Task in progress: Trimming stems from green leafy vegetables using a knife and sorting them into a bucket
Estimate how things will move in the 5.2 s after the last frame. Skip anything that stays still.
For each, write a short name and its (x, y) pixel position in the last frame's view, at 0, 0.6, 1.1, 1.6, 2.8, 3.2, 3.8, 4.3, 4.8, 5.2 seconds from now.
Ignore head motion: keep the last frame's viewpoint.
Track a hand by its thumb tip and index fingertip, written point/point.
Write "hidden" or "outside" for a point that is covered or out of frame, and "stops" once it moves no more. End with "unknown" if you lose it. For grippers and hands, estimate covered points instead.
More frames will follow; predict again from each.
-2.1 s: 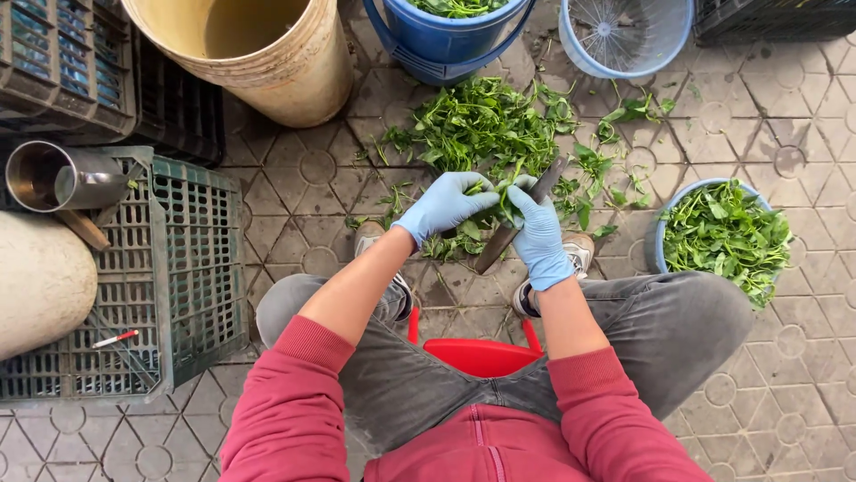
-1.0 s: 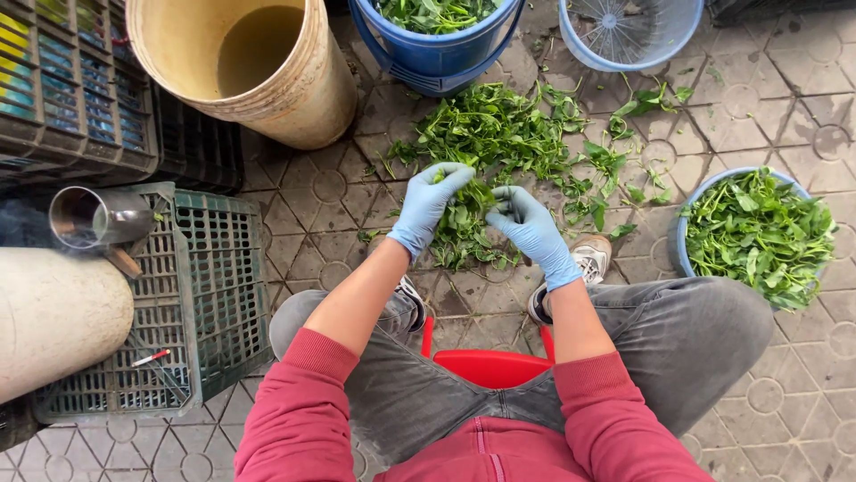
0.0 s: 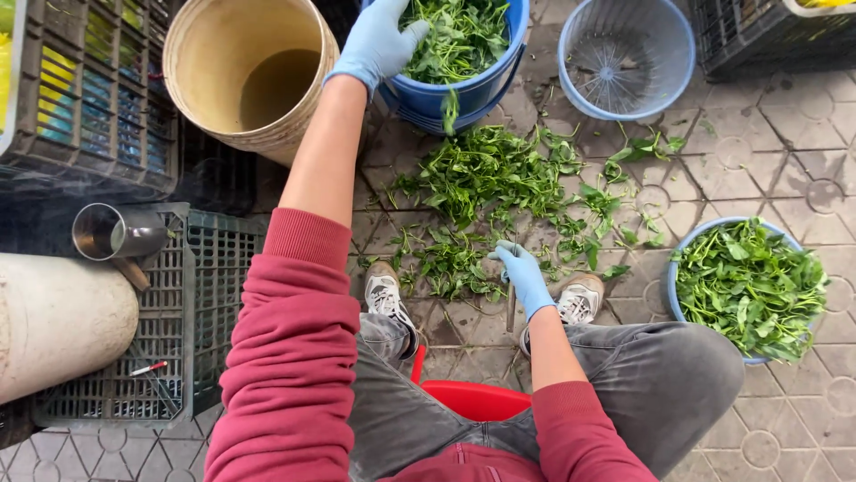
knife with dark blade: (511, 288) (490, 231) (470, 235) (458, 229) (433, 234) (432, 224) (431, 210) (458, 228) (505, 258) (481, 277)
small bunch of green sprigs: hidden hidden hidden hidden (387, 176) (387, 176) (404, 179) (408, 195) (466, 226) (458, 224)
left hand: (426, 22)/outside (463, 330)/(459, 330) (461, 314)/(461, 314) (463, 319)/(465, 316) (457, 301)/(455, 291) (462, 305)/(467, 298) (435, 294)/(428, 278) (411, 237)/(410, 226) (469, 227)/(461, 227) (462, 232)/(457, 230)
right hand: (499, 248)/(496, 242) (473, 227)/(477, 220) (440, 233)/(452, 227) (439, 228)/(458, 225) (416, 238)/(424, 233) (456, 53)/(451, 52) (402, 213)/(409, 200) (427, 222)/(430, 215) (505, 214)/(482, 217) (473, 230)/(469, 218)

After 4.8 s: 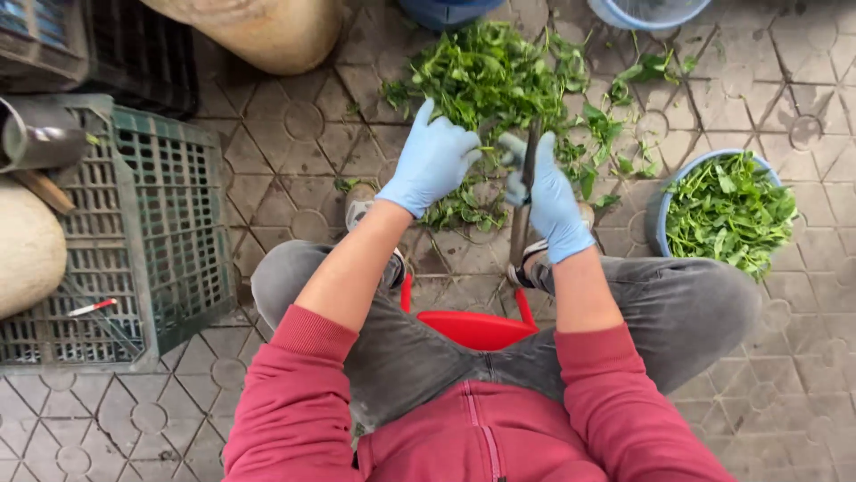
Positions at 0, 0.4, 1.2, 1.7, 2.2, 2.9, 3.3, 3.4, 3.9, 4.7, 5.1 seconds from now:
knife with dark blade: (526, 190) (494, 211) (481, 187) (475, 177) (461, 150) (534, 198) (510, 222) (511, 215) (501, 242) (488, 211) (505, 214)
small bunch of green sprigs: (486, 150) (475, 148) (449, 117) (437, 25) (389, 6) (506, 164) (495, 154) (499, 168) (488, 115) (480, 158) (472, 163)
left hand: (481, 152)/(471, 150) (469, 157)/(463, 155) (451, 136)/(460, 119) (451, 56)/(449, 36) (397, 45)/(406, 25) (491, 164)/(490, 160) (483, 163)/(483, 158) (487, 171)/(490, 164) (489, 129)/(496, 114) (482, 165)/(476, 153) (467, 169)/(464, 162)
right hand: (536, 138)/(500, 140) (491, 155)/(482, 141) (439, 187)/(445, 178) (463, 186)/(462, 173) (456, 146)/(457, 143) (520, 155)/(516, 153) (506, 158)/(503, 151) (526, 138)/(523, 132) (455, 221)/(461, 223) (489, 158)/(492, 167) (508, 154)/(491, 146)

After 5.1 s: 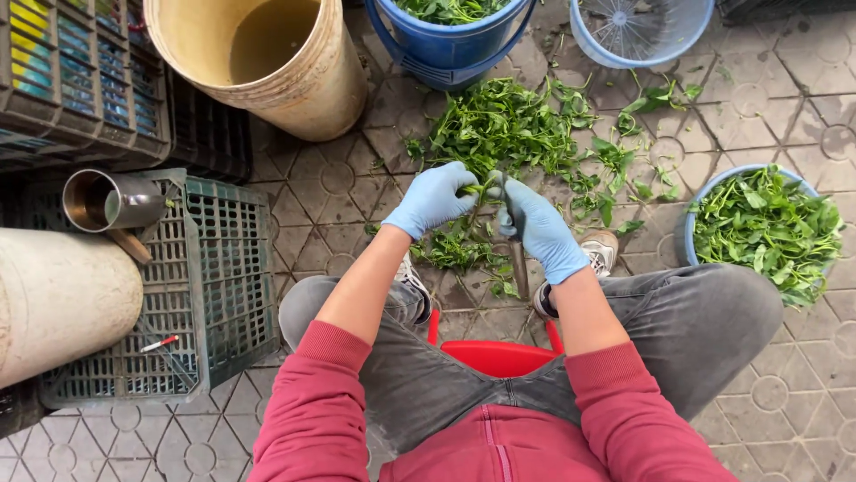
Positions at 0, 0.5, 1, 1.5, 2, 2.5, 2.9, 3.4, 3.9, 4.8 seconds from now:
knife with dark blade: (515, 236) (500, 247) (520, 248) (521, 252) (540, 190) (545, 199) (552, 213) (546, 177) (528, 217) (520, 226)
small bunch of green sprigs: (476, 190) (474, 186) (481, 166) hidden hidden hidden hidden hidden hidden hidden
leafy green stalks: hidden hidden hidden hidden hidden hidden (529, 159) (477, 169) (497, 155) (445, 106)
left hand: (476, 198)/(472, 192) (478, 198)/(475, 189) (491, 177)/(484, 175) outside (514, 157)/(518, 126) (492, 164)/(490, 151) (520, 149)/(516, 153) (478, 159)/(478, 144) (492, 160)/(495, 150) (439, 117)/(447, 107)
right hand: (510, 180)/(496, 176) (487, 188)/(485, 182) (535, 198)/(527, 212) (528, 209)/(528, 214) (536, 193)/(541, 181) (587, 137)/(579, 140) (539, 179)/(533, 184) (531, 156)/(514, 178) (516, 163)/(512, 150) (472, 216)/(474, 217)

